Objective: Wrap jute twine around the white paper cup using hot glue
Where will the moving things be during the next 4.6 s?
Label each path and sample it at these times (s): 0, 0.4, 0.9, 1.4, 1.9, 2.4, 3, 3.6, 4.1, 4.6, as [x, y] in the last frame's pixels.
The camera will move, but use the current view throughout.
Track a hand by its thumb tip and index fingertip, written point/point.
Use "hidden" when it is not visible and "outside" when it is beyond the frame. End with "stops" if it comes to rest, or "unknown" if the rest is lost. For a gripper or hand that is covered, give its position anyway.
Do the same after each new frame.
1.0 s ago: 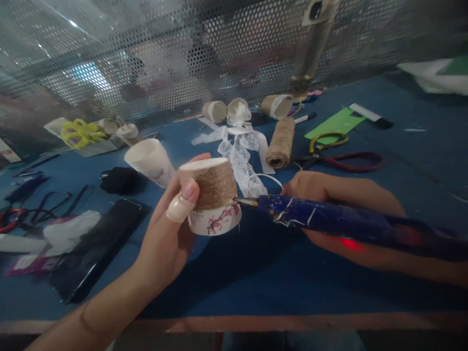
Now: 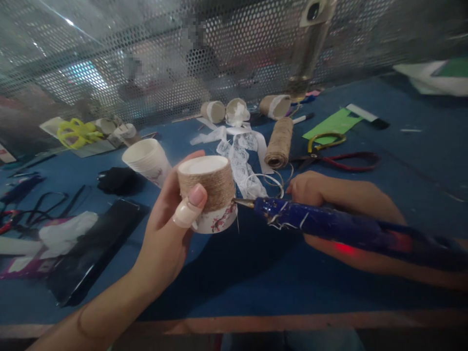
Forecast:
twine-wrapped white paper cup: [208, 195] [209, 195] [208, 195] [211, 196] [210, 195] [209, 194] [213, 196] [220, 198] [227, 204] [223, 200]
blue hot glue gun: [351, 229] [348, 229] [344, 228] [343, 230] [342, 227] [340, 224] [344, 230] [350, 203] [336, 214] hidden
left hand: [202, 182]/[203, 159] [191, 177]/[202, 158] [202, 180]/[204, 158] [199, 181]/[206, 161] [192, 173]/[207, 164] [191, 176]/[205, 164] [191, 172]/[207, 165] [198, 177]/[219, 171] [212, 180]/[231, 177] [210, 178]/[226, 174]
right hand: [296, 221]/[321, 224] [296, 218]/[322, 220] [294, 219]/[321, 224] [297, 224]/[324, 224] [296, 219]/[323, 222] [294, 216]/[321, 221] [297, 219]/[320, 226] [292, 209]/[314, 206] [275, 221]/[287, 207] unknown

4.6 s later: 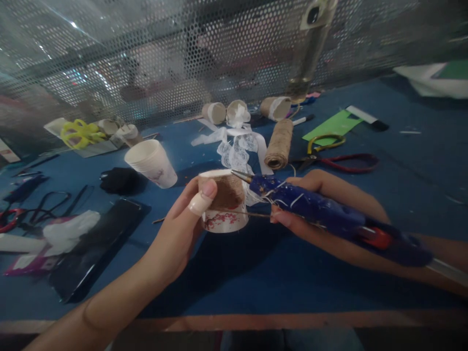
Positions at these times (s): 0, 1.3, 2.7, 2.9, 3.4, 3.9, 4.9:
twine-wrapped white paper cup: [223, 201] [230, 206] [241, 217] [242, 220] [227, 206] [213, 197] [211, 196]
blue hot glue gun: hidden [343, 198] [337, 208] [330, 207] [337, 215] [347, 233] [349, 231]
left hand: [210, 179]/[226, 175] [211, 184]/[231, 181] [217, 192]/[241, 188] [221, 194]/[243, 189] [210, 185]/[231, 181] [188, 168]/[216, 164] [199, 180]/[209, 159]

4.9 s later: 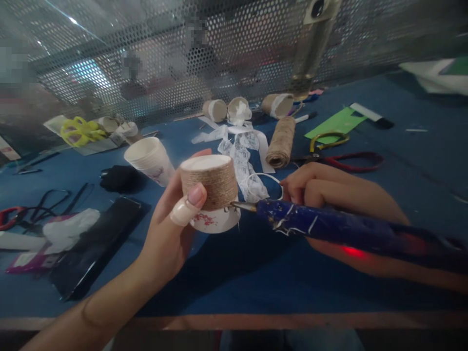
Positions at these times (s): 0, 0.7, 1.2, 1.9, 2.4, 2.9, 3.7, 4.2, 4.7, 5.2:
twine-wrapped white paper cup: [212, 194] [210, 192] [211, 193] [207, 192] [220, 198] [222, 198] [222, 200] [222, 204] [226, 202] [228, 205]
blue hot glue gun: [355, 231] [354, 228] [347, 228] [342, 205] [323, 201] [325, 182] [335, 165] [332, 162] [322, 163] [319, 162]
left hand: [200, 177]/[210, 156] [201, 180]/[205, 153] [197, 176]/[210, 154] [186, 169]/[214, 163] [204, 175]/[225, 170] [207, 176]/[224, 173] [216, 179]/[223, 176] [218, 177]/[224, 178] [216, 179]/[228, 177] [217, 182]/[229, 175]
right hand: [296, 222]/[326, 226] [301, 217]/[320, 225] [298, 219]/[320, 227] [300, 199]/[299, 208] [276, 217]/[273, 198] [269, 202]/[272, 198] [285, 189]/[275, 190] [282, 184]/[277, 190] [274, 188]/[278, 192] unknown

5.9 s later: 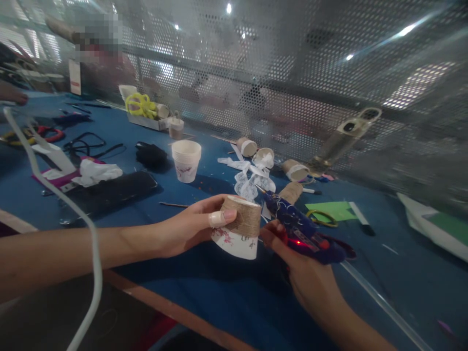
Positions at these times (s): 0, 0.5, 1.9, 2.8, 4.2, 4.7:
twine-wrapped white paper cup: [238, 227] [231, 223] [224, 203] stops
blue hot glue gun: [301, 228] [299, 233] [293, 264] [290, 264] [289, 263] [310, 250]
left hand: [238, 210]/[249, 206] [237, 200]/[246, 206] [221, 182]/[234, 191] [225, 186]/[234, 188] [223, 184]/[231, 193] [221, 181]/[230, 188]
right hand: [264, 230]/[266, 231] [265, 230]/[265, 235] [266, 256]/[281, 268] [268, 259]/[285, 270] [268, 259]/[284, 268] [278, 239]/[288, 250]

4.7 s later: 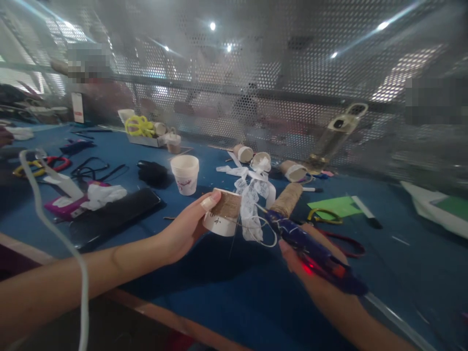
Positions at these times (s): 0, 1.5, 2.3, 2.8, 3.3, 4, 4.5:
twine-wrapped white paper cup: [223, 213] [224, 212] [227, 219] [231, 223] [234, 228] [229, 227] [221, 209]
blue hot glue gun: [313, 252] [300, 226] [308, 231] [303, 227] [295, 228] [296, 240] [293, 241]
left hand: [219, 192]/[229, 198] [223, 191]/[229, 199] [226, 193]/[236, 206] [227, 195]/[240, 207] [230, 199]/[242, 211] [231, 201]/[241, 210] [215, 185]/[224, 193]
right hand: [281, 243]/[292, 254] [265, 228]/[273, 229] [268, 230]/[278, 231] [266, 227]/[275, 229] [264, 229]/[273, 225] [266, 237]/[274, 238] [264, 237]/[268, 232]

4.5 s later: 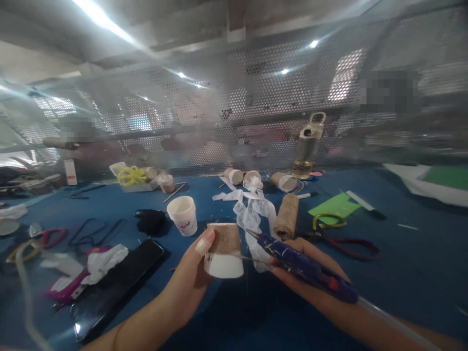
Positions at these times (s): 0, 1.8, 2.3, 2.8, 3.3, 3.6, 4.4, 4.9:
twine-wrapped white paper cup: [224, 251] [225, 254] [230, 261] [226, 254] stops
blue hot glue gun: [303, 268] [325, 263] [326, 300] [312, 292] [315, 294] [319, 299] [319, 296] [319, 294]
left hand: [213, 228]/[224, 231] [215, 230]/[228, 233] [221, 239]/[232, 239] [222, 237]/[228, 234] [225, 238]/[231, 234] stops
right hand: [275, 270]/[278, 264] [291, 265]/[295, 268] [296, 295]/[320, 311] [292, 288]/[309, 299] [296, 294]/[314, 303] [299, 295]/[318, 305] stops

